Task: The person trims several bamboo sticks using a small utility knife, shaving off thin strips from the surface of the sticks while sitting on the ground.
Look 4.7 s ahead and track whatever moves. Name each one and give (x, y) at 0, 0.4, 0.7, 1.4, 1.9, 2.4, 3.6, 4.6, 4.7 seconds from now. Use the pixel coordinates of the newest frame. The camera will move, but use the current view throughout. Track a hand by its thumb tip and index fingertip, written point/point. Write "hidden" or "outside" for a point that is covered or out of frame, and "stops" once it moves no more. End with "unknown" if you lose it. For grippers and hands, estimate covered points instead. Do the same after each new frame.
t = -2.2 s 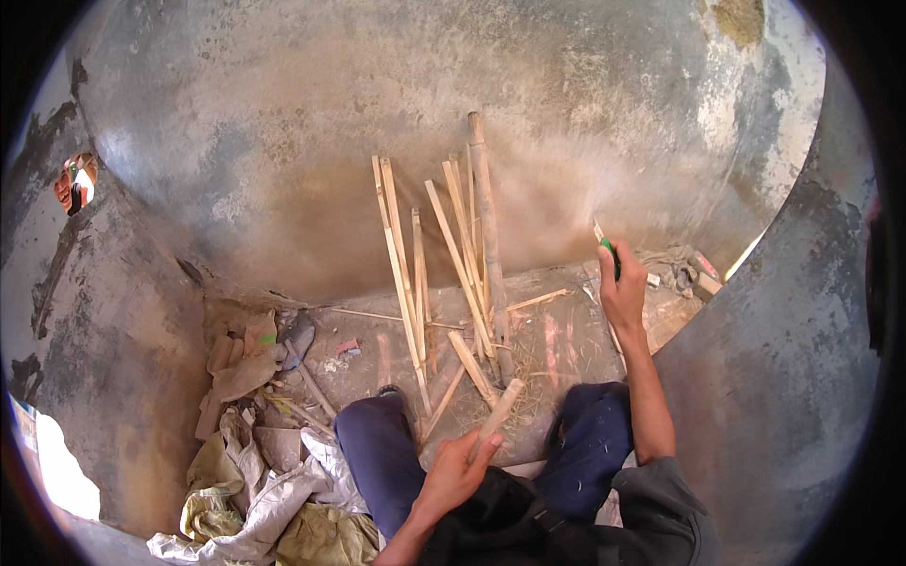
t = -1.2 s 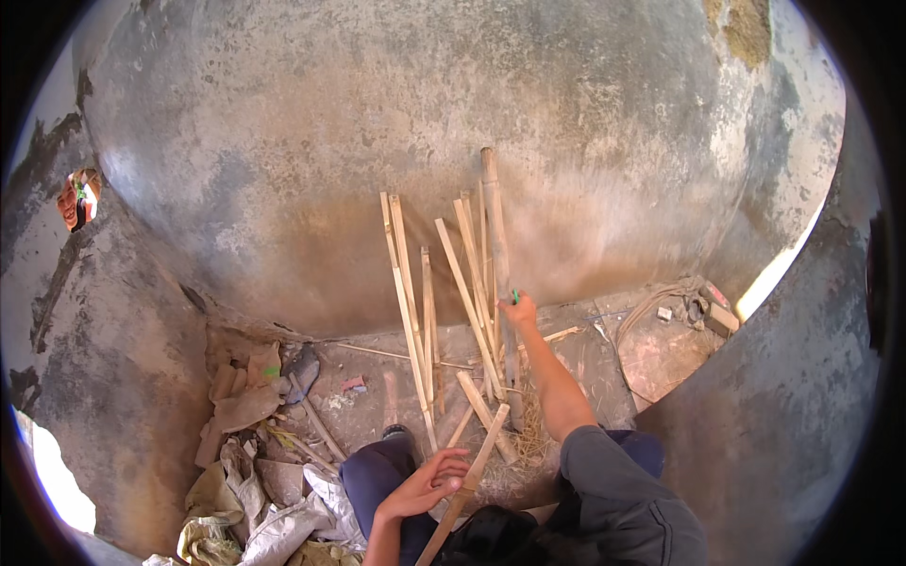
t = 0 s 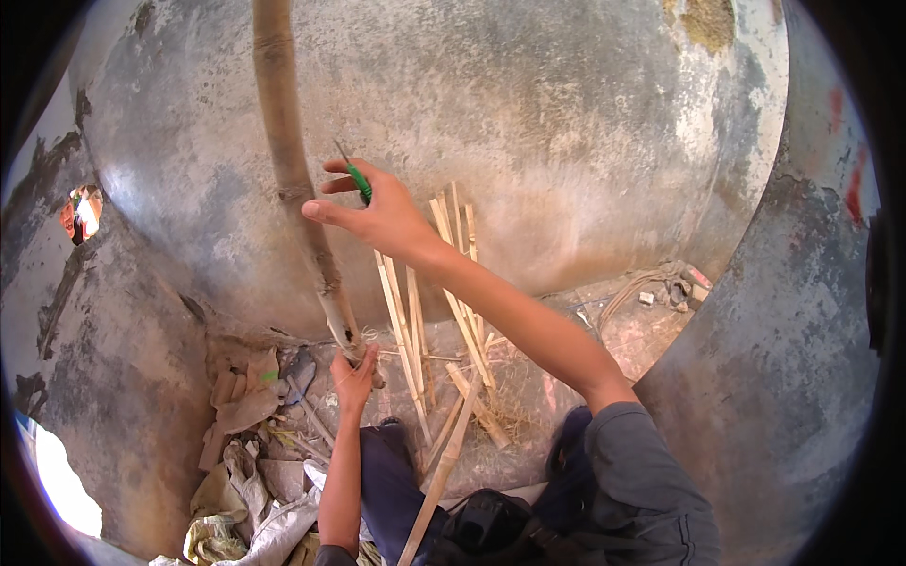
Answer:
green utility knife: (360, 181) (484, 251) (530, 295) (541, 305) (538, 308) stops
thick round bamboo pole: (300, 212) (114, 317) (140, 451) (171, 524) (159, 488) (146, 506) (116, 523) (107, 524) (107, 525)
left hand: (373, 346)/(360, 346) (267, 411)/(257, 408) (268, 478)/(265, 479) (248, 508)/(256, 514) (238, 499)/(241, 504) (232, 510)/(235, 518) (151, 533)/(154, 525) (128, 536)/(113, 524) (128, 536)/(111, 524)
right hand: (314, 207)/(336, 173) (451, 268)/(454, 247) (505, 308)/(508, 299) (520, 317)/(520, 310) (522, 322)/(521, 315) (525, 324)/(525, 319) stops

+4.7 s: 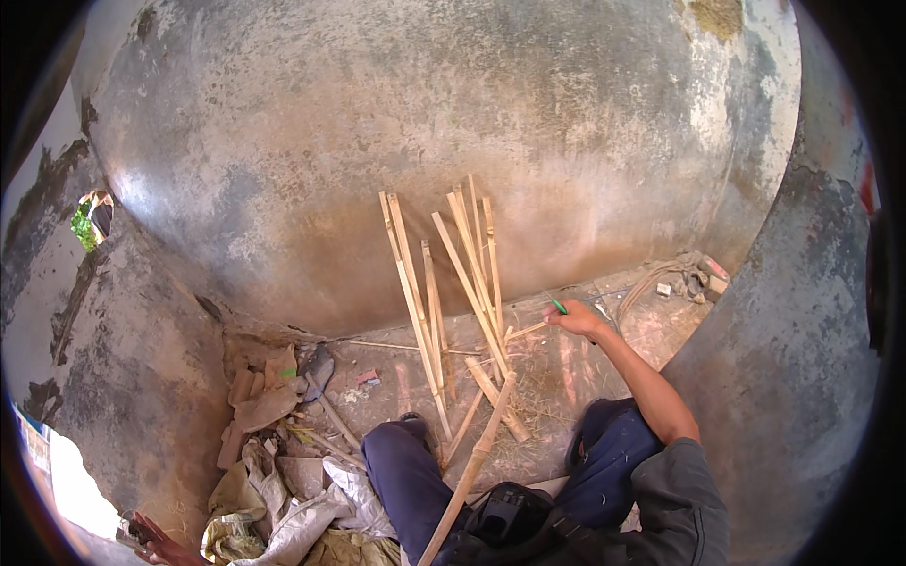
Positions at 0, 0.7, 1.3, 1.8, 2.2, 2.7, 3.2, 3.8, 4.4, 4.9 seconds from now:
green utility knife: (559, 306) (548, 313) (562, 313) (540, 321) (547, 338) (539, 356) (518, 382) (529, 362) (536, 358) (505, 394)
flat split bamboo stick: (476, 461) (476, 461) (473, 463) (469, 437) (489, 421) (492, 412) (479, 414) (480, 416) (482, 429) (476, 421)
left hand: (143, 542)/(126, 530) (144, 510)/(136, 516) (472, 473)/(463, 446) (478, 444)/(479, 432) (500, 425)/(504, 406) (502, 408)/(506, 402) (491, 402)/(490, 416) (489, 404)/(493, 429) (497, 413)/(501, 432) (491, 410)/(499, 423)
right hand: (544, 320)/(544, 316) (535, 325)/(534, 320) (549, 326)/(544, 319) (522, 330)/(511, 332) (516, 353)/(506, 340) (531, 367)/(534, 354) (512, 394)/(516, 374) (518, 377)/(522, 358) (529, 366)/(533, 348) (501, 406)/(502, 386)

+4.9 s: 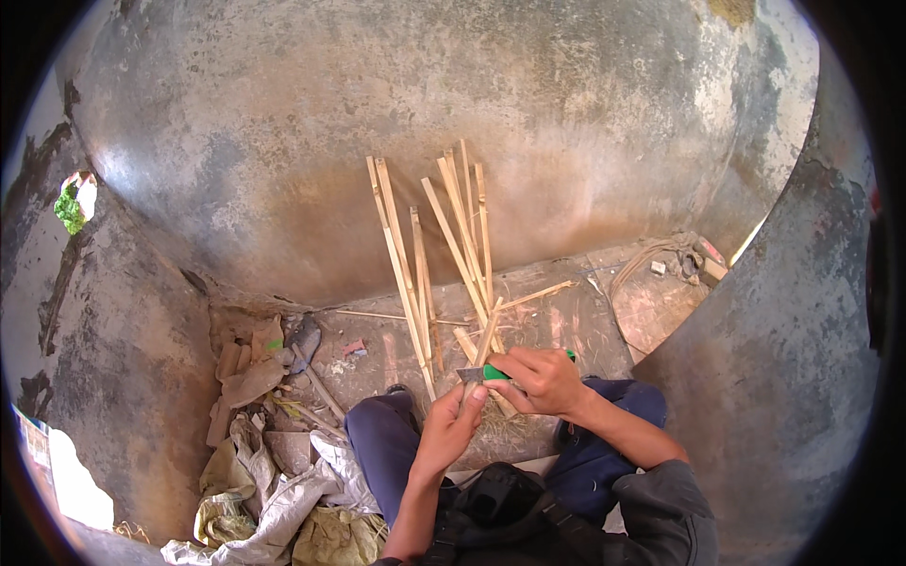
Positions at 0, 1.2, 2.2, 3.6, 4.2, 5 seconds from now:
green utility knife: (495, 372) (508, 352) (592, 260) (527, 330) (509, 353) (487, 373)
flat split bamboo stick: (464, 399) (461, 404) (465, 431) (474, 420) (457, 402) (458, 402)
left hand: (480, 389)/(488, 402) (469, 389)/(477, 411) (478, 413)/(478, 436) (478, 371)/(505, 393) (461, 380)/(483, 390) (471, 384)/(463, 395)
right hand: (490, 385)/(493, 364) (504, 360)/(507, 342) (579, 265)/(582, 262) (502, 343)/(494, 343) (506, 360)/(505, 350) (483, 385)/(488, 369)

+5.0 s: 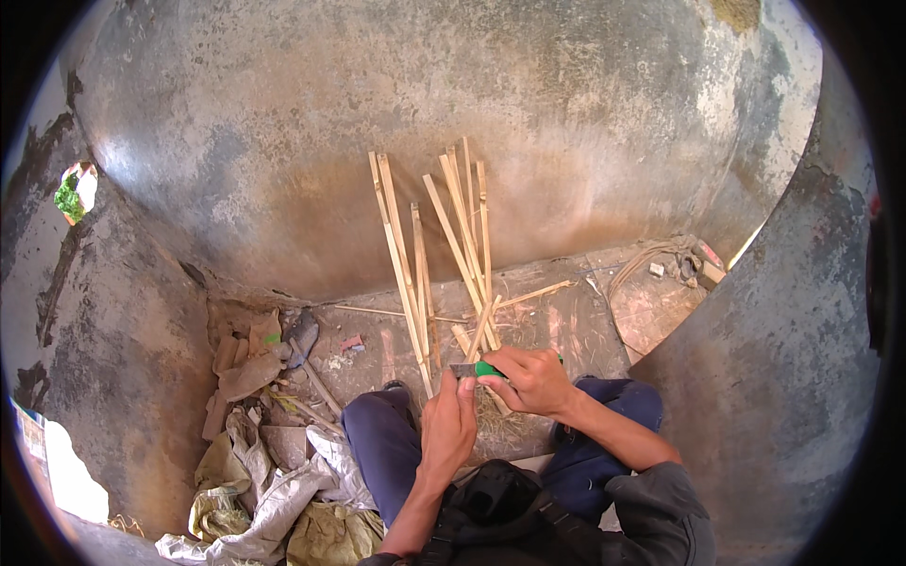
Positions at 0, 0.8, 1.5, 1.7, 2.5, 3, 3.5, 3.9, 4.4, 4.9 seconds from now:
green utility knife: (487, 369) (586, 260) (496, 374) (496, 373) (496, 371) (576, 293) (503, 377) (501, 371) (553, 318) (541, 333)
flat split bamboo stick: (457, 398) (454, 416) (465, 402) (465, 402) (467, 399) (465, 414) (471, 407) (470, 407) (471, 424) (474, 429)
left hand: (470, 380)/(462, 391) (464, 402)/(465, 413) (483, 390)/(468, 400) (484, 391)/(468, 402) (482, 387)/(468, 394) (477, 404)/(474, 415) (487, 394)/(484, 407) (483, 394)/(476, 406) (478, 408)/(489, 432) (482, 381)/(498, 414)
right hand: (482, 381)/(488, 365) (578, 267)/(578, 268) (492, 385)/(495, 368) (492, 386)/(495, 369) (491, 383)/(495, 365) (568, 299)/(570, 294) (495, 388)/(500, 372) (497, 380)/(501, 364) (539, 320)/(538, 312) (513, 341)/(507, 347)

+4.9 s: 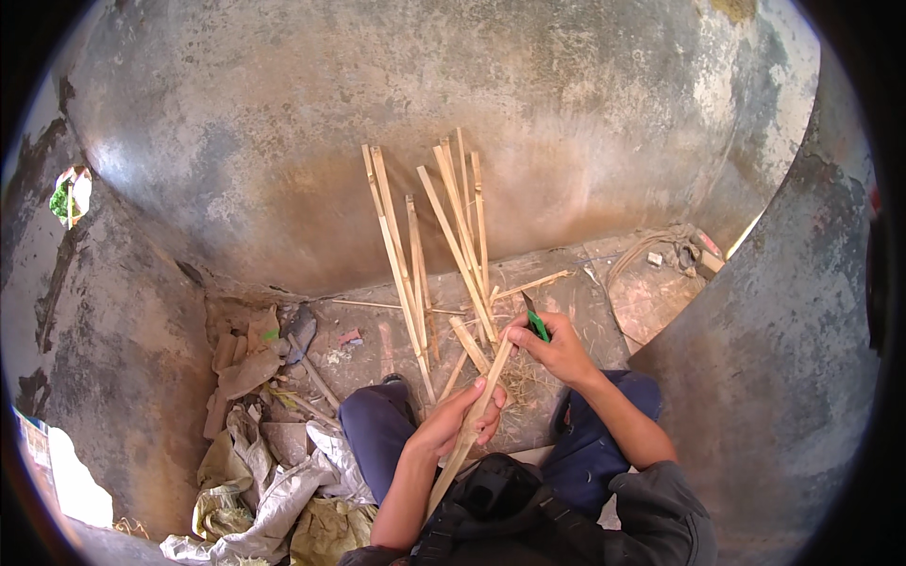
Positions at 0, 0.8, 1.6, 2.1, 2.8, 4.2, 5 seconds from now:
green utility knife: (538, 324) (541, 317) (546, 313) (536, 320) (492, 370) (493, 365) (539, 318)
flat split bamboo stick: (471, 422) (472, 420) (476, 415) (465, 402) (466, 395) (464, 396) (448, 413)
left hand: (479, 374)/(496, 406) (465, 368)/(508, 396) (482, 372)/(495, 402) (470, 369)/(489, 389) (471, 377)/(478, 388) (466, 378)/(474, 393) (451, 395)/(463, 412)
right hand: (509, 333)/(504, 338) (511, 324)/(505, 327) (518, 317)/(510, 318) (525, 333)/(524, 322) (489, 382)/(491, 364) (488, 374)/(495, 358) (534, 323)/(538, 313)

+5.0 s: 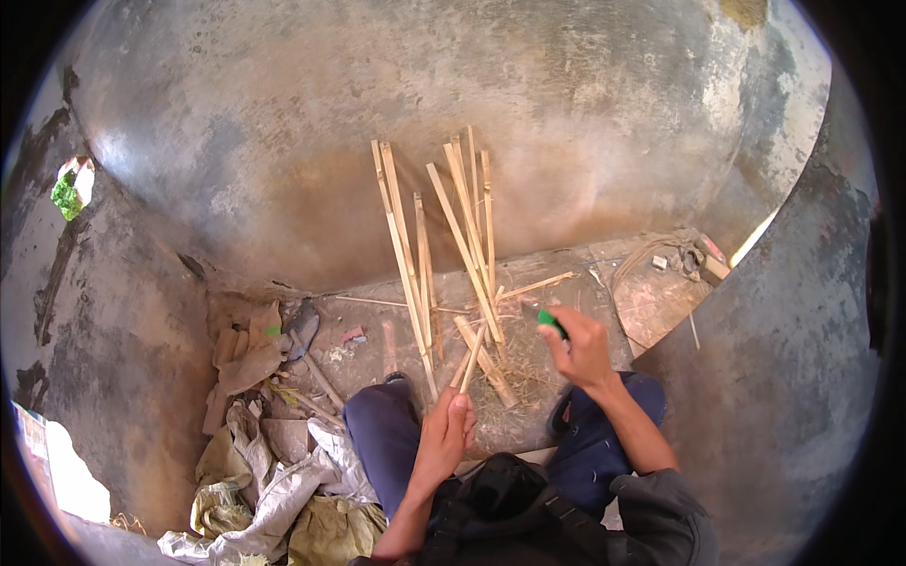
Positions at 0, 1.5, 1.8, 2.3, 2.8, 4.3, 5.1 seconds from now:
green utility knife: (549, 320) (630, 252) (541, 343) (499, 384) (502, 379) (505, 383) (627, 262)
flat split bamboo stick: (456, 415) (463, 431) (463, 415) (464, 411) (468, 407) (472, 412) (468, 441)
left hand: (460, 396)/(470, 413) (474, 414)/(470, 429) (478, 398)/(477, 408) (485, 400)/(468, 405) (485, 396)/(474, 402) (485, 401)/(476, 417) (479, 431)/(476, 452)
right hand: (544, 325)/(548, 315) (601, 273)/(604, 268) (532, 352)/(537, 337) (495, 396)/(498, 379) (497, 388)/(502, 372) (499, 392)/(506, 375) (622, 264)/(619, 266)

